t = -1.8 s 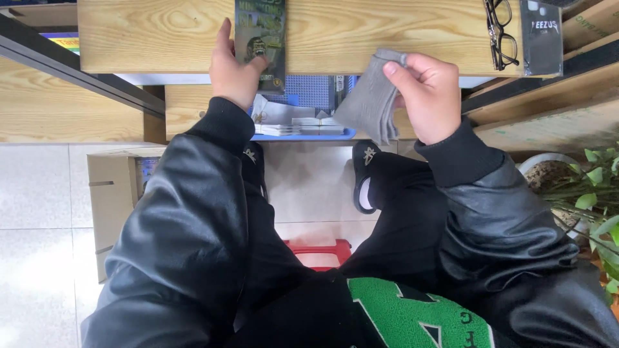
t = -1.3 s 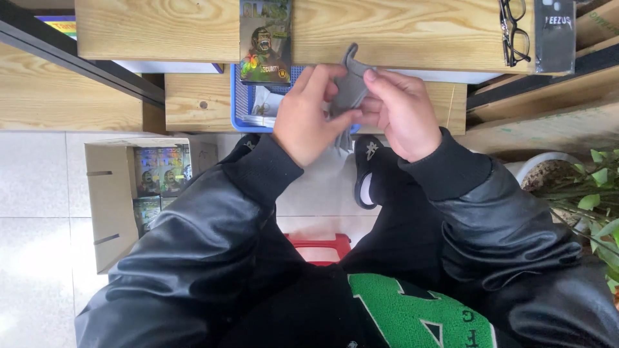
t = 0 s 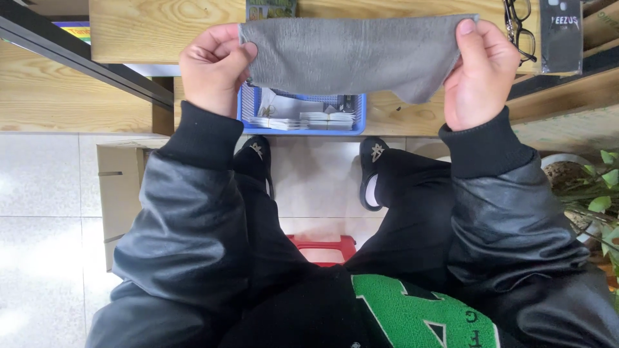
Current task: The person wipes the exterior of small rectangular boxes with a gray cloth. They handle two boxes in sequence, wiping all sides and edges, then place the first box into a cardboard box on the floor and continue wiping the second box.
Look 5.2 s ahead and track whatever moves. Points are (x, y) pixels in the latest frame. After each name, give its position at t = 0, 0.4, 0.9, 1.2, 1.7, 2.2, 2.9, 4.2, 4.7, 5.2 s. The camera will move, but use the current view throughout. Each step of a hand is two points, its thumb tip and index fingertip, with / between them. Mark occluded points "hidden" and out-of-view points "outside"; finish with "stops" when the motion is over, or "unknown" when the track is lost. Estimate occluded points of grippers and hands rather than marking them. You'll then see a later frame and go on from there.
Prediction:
gray cloth: (350, 56) (354, 72) (354, 49) (351, 64) (350, 84) (344, 113) (349, 122) (368, 134) (357, 140) (332, 117)
left hand: (254, 45)/(247, 33) (274, 61)/(264, 54) (248, 38)/(243, 39) (251, 41)/(247, 46) (281, 55)/(274, 63) (346, 101)/(336, 100) (339, 103)/(342, 96) (353, 132)/(359, 108) (348, 126)/(353, 121) (302, 111)/(301, 97)
right hand: (465, 23)/(456, 33) (435, 47)/(435, 31) (457, 25)/(459, 41) (453, 26)/(449, 33) (417, 46)/(422, 54) (350, 102)/(348, 95) (350, 113)/(347, 100) (357, 123)/(369, 111) (358, 118)/(363, 113) (371, 126)/(377, 116)

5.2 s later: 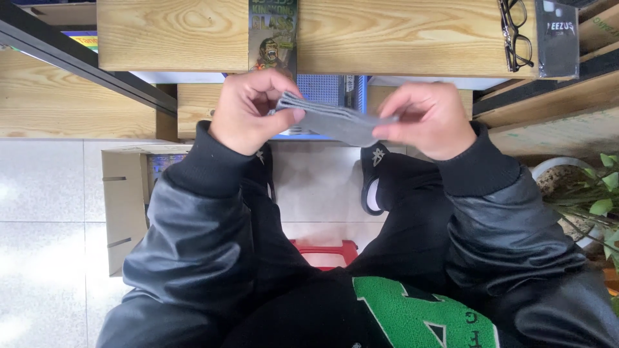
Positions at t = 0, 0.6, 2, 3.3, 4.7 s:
gray cloth: (334, 120) (338, 175) (328, 149) (341, 138) (384, 109)
holographic gorilla-print screen protector box: (273, 41) (273, 41) (323, 112) (323, 154) (301, 127)
left hand: (305, 114)/(304, 100) (334, 119)/(334, 104) (276, 127)/(327, 112) (304, 136)/(332, 107) (258, 117)/(307, 93)
right hand: (373, 129)/(378, 119) (310, 166)/(332, 166) (306, 227)/(297, 174) (318, 211)/(316, 145) (415, 119)/(387, 67)

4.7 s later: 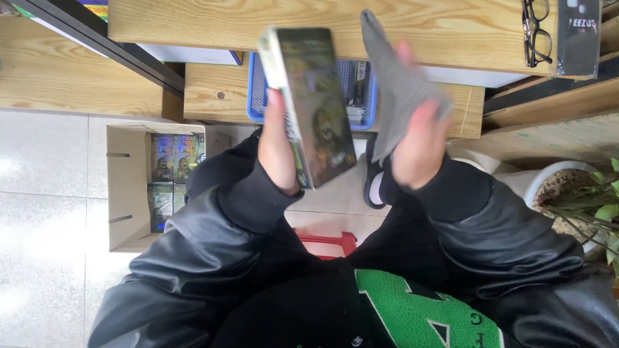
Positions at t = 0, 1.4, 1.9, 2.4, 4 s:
gray cloth: (399, 89) (350, 112) (366, 89) (313, 141) (332, 120)
holographic gorilla-print screen protector box: (311, 106) (338, 146) (337, 135) (297, 87) (328, 114)
left hand: (270, 92)/(319, 72) (325, 122)/(344, 103) (323, 118)/(351, 110) (252, 94)/(327, 81) (331, 129)/(334, 102)
right hand: (431, 100)/(405, 46) (332, 172)/(327, 110) (348, 171)/(350, 101) (309, 217)/(288, 170) (317, 194)/(311, 137)

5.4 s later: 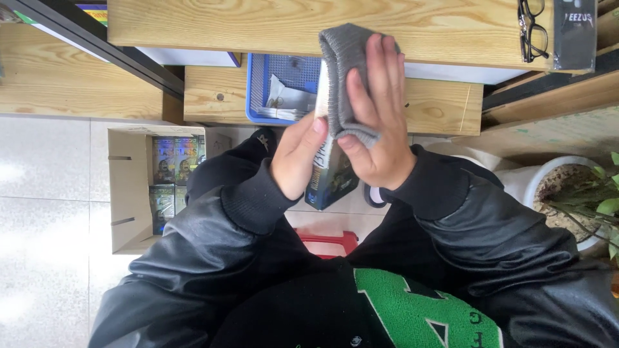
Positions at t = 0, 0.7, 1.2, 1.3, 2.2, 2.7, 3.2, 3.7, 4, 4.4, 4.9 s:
gray cloth: (348, 82) (305, 131) (357, 70) (365, 86) (382, 110) (395, 109) (387, 144) (390, 149) (390, 127) (389, 152) (390, 131)
holographic gorilla-print screen protector box: (331, 135) (296, 86) (340, 141) (343, 143) (347, 160) (343, 160) (321, 174) (323, 177) (325, 172) (325, 181) (321, 175)
left hand: (320, 119)/(345, 114) (273, 97)/(317, 79) (336, 132)/(354, 121) (338, 135)/(348, 135) (349, 181)/(350, 115) (343, 183)/(354, 112) (340, 162)/(361, 126) (342, 166)/(360, 122) (331, 173)/(356, 118) (338, 178)/(362, 133) (316, 181)/(355, 117)
right hand: (343, 142)/(351, 77) (299, 201)/(286, 152) (361, 124)/(371, 54) (373, 109)/(385, 40) (418, 146)/(376, 92) (416, 125)/(375, 82) (414, 164)/(372, 113) (403, 169)/(374, 117) (406, 144)/(372, 100) (410, 186)/(372, 126) (402, 150)/(373, 100)

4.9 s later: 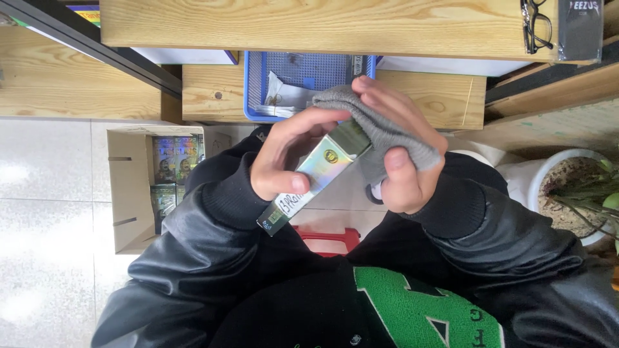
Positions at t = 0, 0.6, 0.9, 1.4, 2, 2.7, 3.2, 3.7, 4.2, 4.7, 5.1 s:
gray cloth: (382, 130) (371, 144) (373, 130) (375, 147) (374, 152) (392, 95) (323, 148) (343, 101) (316, 128) (329, 111) (307, 138)
holographic gorilla-print screen protector box: (313, 176) (313, 186) (308, 179) (313, 180) (314, 191) (325, 127) (273, 100) (316, 128) (276, 99) (296, 112) (254, 88)
left hand: (307, 183)/(348, 116) (325, 182)/(354, 126) (307, 179)/(344, 116) (326, 169)/(353, 123) (336, 175)/(353, 139) (276, 97)/(331, 82) (223, 71)/(267, 47) (269, 92)/(286, 55) (226, 78)/(260, 49) (248, 84)/(266, 48) (201, 72)/(225, 33)
right hand: (394, 150)/(365, 98) (403, 188)/(360, 126) (394, 156)/(357, 105) (405, 182)/(361, 117) (419, 185)/(363, 118) (420, 67)/(395, 68) (346, 198)/(322, 128) (347, 158)/(346, 82) (329, 173)/(316, 110) (328, 161)/(331, 93) (316, 183)/(306, 118)

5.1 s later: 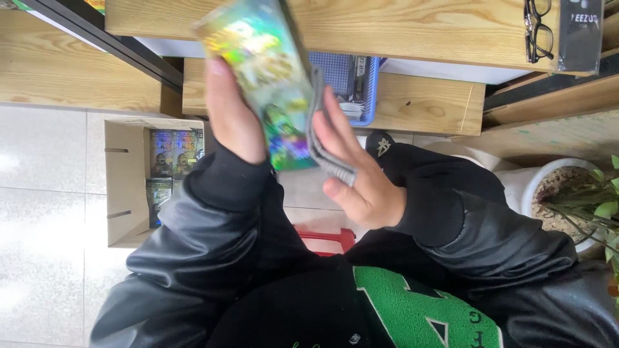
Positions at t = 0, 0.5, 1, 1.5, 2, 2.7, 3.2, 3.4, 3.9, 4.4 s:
gray cloth: (319, 133) (380, 81) (321, 144) (337, 121) (382, 79) (326, 141) (353, 117) (377, 83) (403, 63) (321, 138)
holographic gorilla-print screen protector box: (266, 82) (334, 131) (269, 84) (296, 102) (336, 139) (269, 85) (313, 113) (336, 129) (354, 133) (312, 99)
left hand: (215, 63)/(239, 25) (304, 103)/(305, 55) (214, 56)/(252, 28) (249, 84)/(250, 34) (307, 110)/(314, 64) (217, 61)/(229, 31) (268, 95)/(268, 42) (297, 105)/(306, 54) (314, 105)/(366, 103) (267, 85)/(329, 70)
right hand: (326, 179)/(319, 114) (369, 144)/(396, 68) (323, 195)/(319, 132) (339, 173)/(338, 106) (375, 147)/(397, 70) (322, 186)/(316, 134) (344, 165)/(341, 101) (367, 140)/(373, 71) (439, 65)/(416, 17) (299, 208)/(280, 159)

